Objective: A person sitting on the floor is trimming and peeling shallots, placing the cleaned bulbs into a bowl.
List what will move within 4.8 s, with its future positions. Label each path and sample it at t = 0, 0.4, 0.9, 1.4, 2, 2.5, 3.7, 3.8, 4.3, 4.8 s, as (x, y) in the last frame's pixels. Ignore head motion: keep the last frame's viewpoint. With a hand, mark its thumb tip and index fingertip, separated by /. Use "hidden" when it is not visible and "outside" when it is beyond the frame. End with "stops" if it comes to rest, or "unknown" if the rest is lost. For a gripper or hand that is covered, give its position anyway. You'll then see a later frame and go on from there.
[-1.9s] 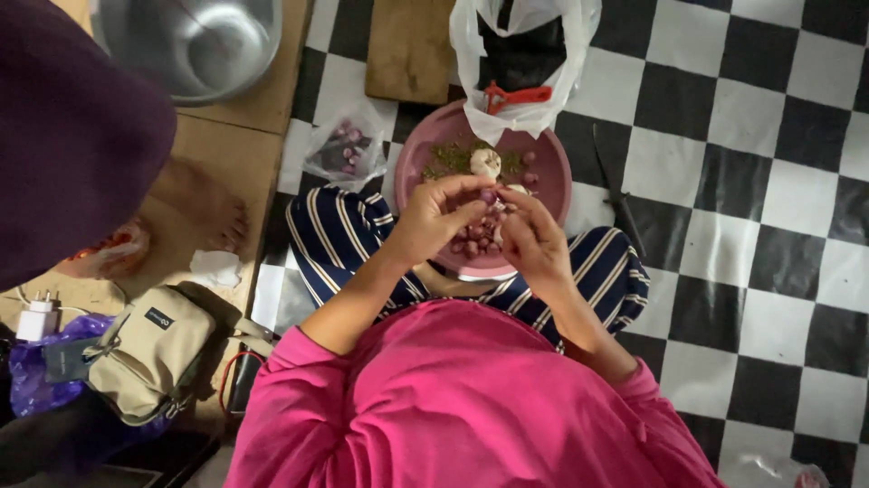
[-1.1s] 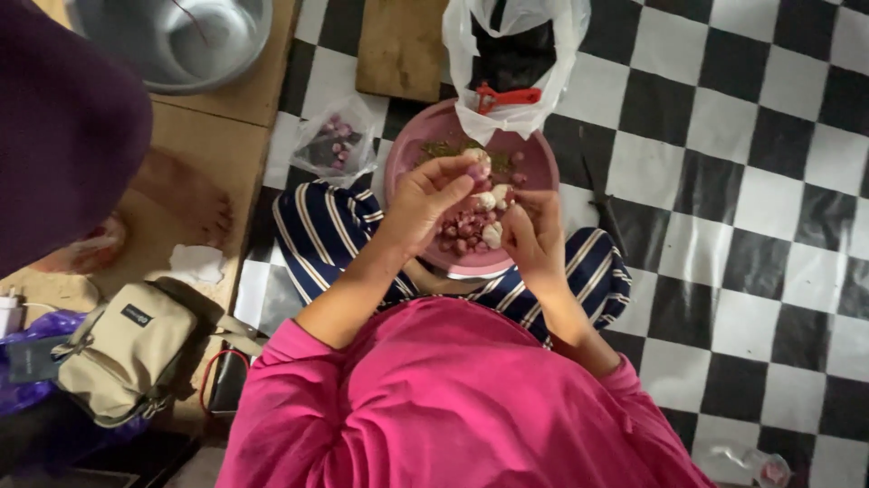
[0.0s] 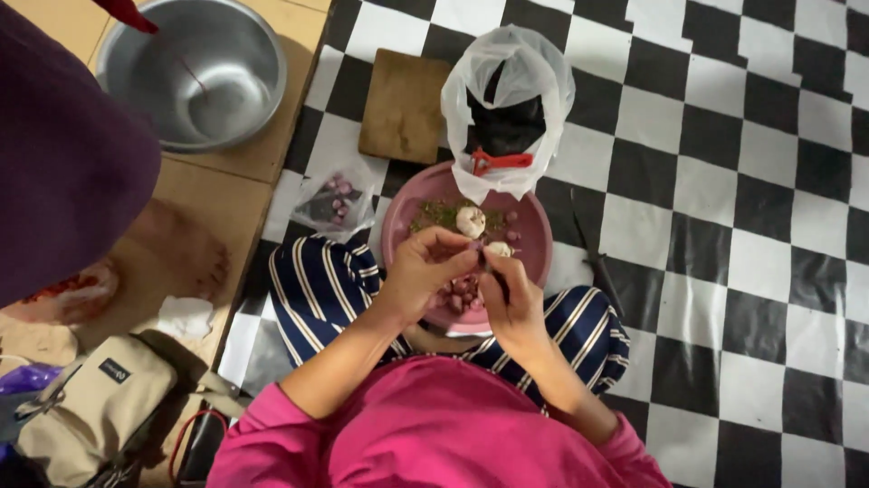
small purple shallot: (477, 248) (478, 251) (474, 255) (480, 263) (474, 266) (478, 261) (472, 260) (472, 261) (472, 263) (478, 265)
red-handled paring knife: (494, 277) (508, 302) (508, 314) (501, 291) (497, 291) (510, 309) (491, 292) (490, 292) (491, 294) (514, 307)
left hand: (480, 264)/(470, 243) (482, 266)/(475, 238) (467, 262)/(471, 241) (478, 275)/(478, 251) (478, 280)/(476, 256) (471, 269)/(477, 243) (470, 279)/(474, 252) stops
right hand: (484, 278)/(485, 254) (511, 262)/(499, 252) (497, 281)/(489, 251) (488, 287)/(487, 262) (485, 291)/(486, 266) (515, 267)/(510, 272) (480, 293)/(484, 261) (480, 293)/(481, 262) (478, 294)/(477, 264) (514, 267)/(501, 250)

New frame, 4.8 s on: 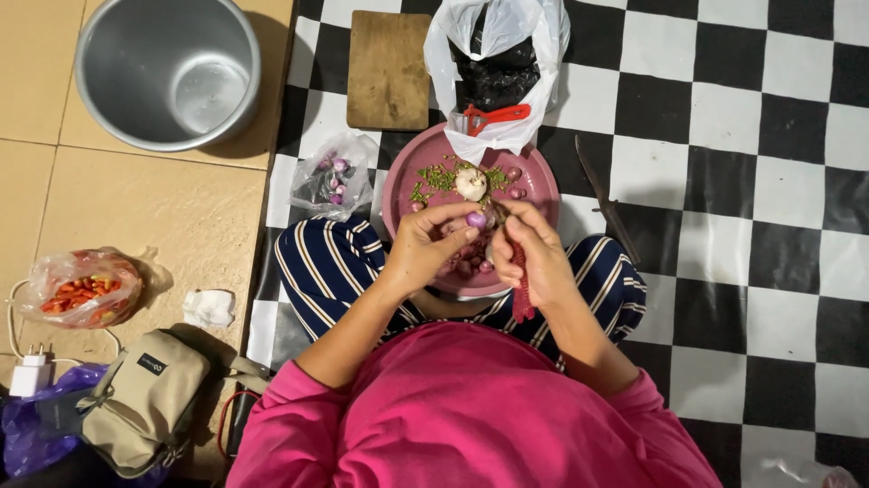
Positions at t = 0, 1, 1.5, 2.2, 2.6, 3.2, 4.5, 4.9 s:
small purple shallot: (477, 220) (468, 221) (462, 213) (467, 214) (463, 216) (464, 216) (449, 213) (327, 232)
red-handled paring knife: (516, 259) (509, 267) (488, 246) (494, 244) (506, 264) (504, 264) (507, 275) (485, 276)
left hand: (473, 234)/(476, 207) (459, 223)/(468, 201) (453, 213)/(462, 201) (461, 218)/(463, 200) (465, 223)/(465, 198) (456, 218)/(458, 200) (434, 213)/(450, 196) (333, 231)/(332, 222)
right hand: (514, 218)/(499, 202) (500, 232)/(483, 211) (479, 244)/(471, 208) (483, 239)/(474, 213) (496, 230)/(479, 212) (492, 230)/(479, 206) (495, 229)/(493, 218) (459, 241)/(450, 235)

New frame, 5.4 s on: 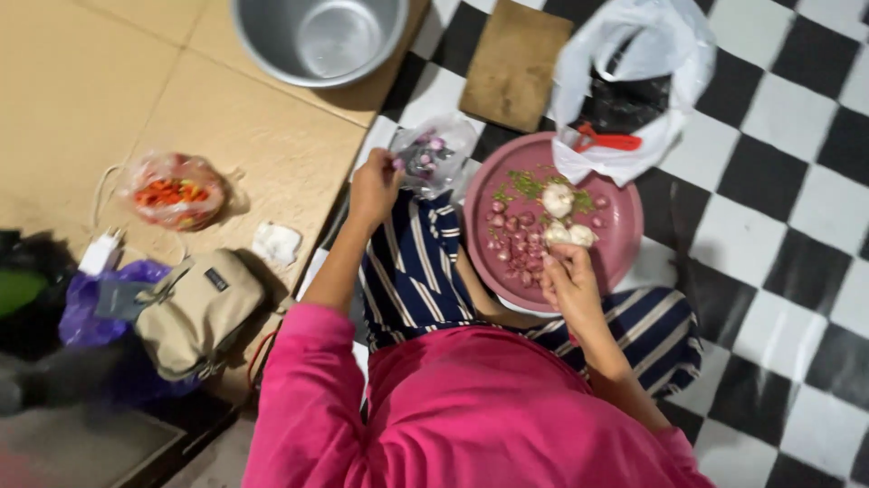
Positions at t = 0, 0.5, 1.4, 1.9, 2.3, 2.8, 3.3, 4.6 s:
red-handled paring knife: (566, 296) (602, 321) (622, 279) (604, 272) (609, 274) (614, 273) (617, 292) (607, 269)
left hand: (403, 173)/(392, 160) (545, 199)/(545, 199) (589, 233)/(602, 212) (563, 244)/(569, 221) (571, 245)/(579, 220) (590, 258)/(599, 232) (579, 251)/(590, 223) (571, 250)/(576, 228)
right hand: (550, 255)/(551, 248) (603, 270)/(601, 262) (622, 257)/(623, 227) (590, 269)/(595, 233) (593, 271)/(595, 238) (601, 265)/(600, 245) (625, 252)/(616, 250) (591, 265)/(594, 241)

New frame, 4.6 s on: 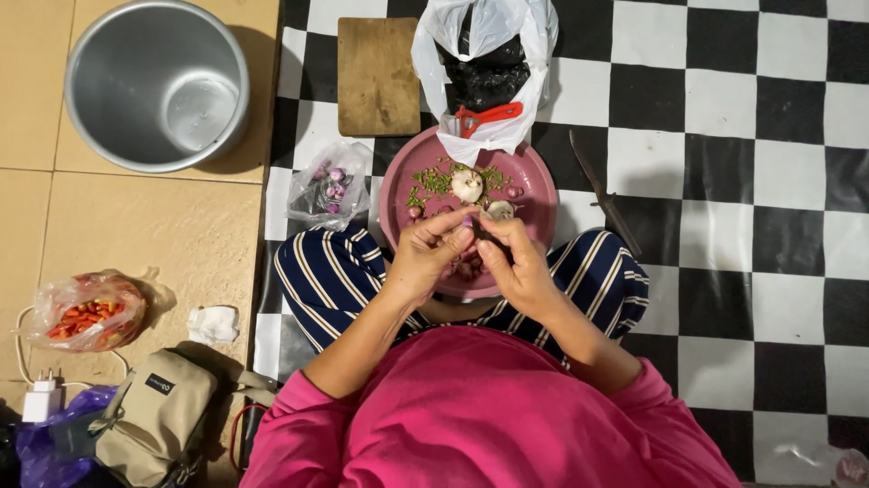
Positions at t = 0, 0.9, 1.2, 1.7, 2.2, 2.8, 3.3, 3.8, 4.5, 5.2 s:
red-handled paring knife: (496, 243) (531, 248) (515, 255) (493, 243) (506, 266) (518, 256) (519, 251) (487, 241) (509, 258) (508, 260)
left hand: (465, 236)/(465, 213) (461, 229)/(461, 180) (461, 222)/(468, 196) (468, 229)/(468, 198) (473, 230)/(472, 198) (467, 225)/(465, 193) (458, 220)/(456, 195) (463, 229)/(451, 190) (460, 219)/(460, 196) (465, 223)/(463, 200)
right hand: (480, 244)/(476, 221) (530, 212)/(520, 200) (498, 234)/(498, 215) (481, 247)/(478, 216) (501, 231)/(484, 212) (515, 217)/(502, 197) (504, 224)/(501, 209) (475, 242)/(472, 214) (500, 221)/(498, 193) (502, 223)/(487, 204)

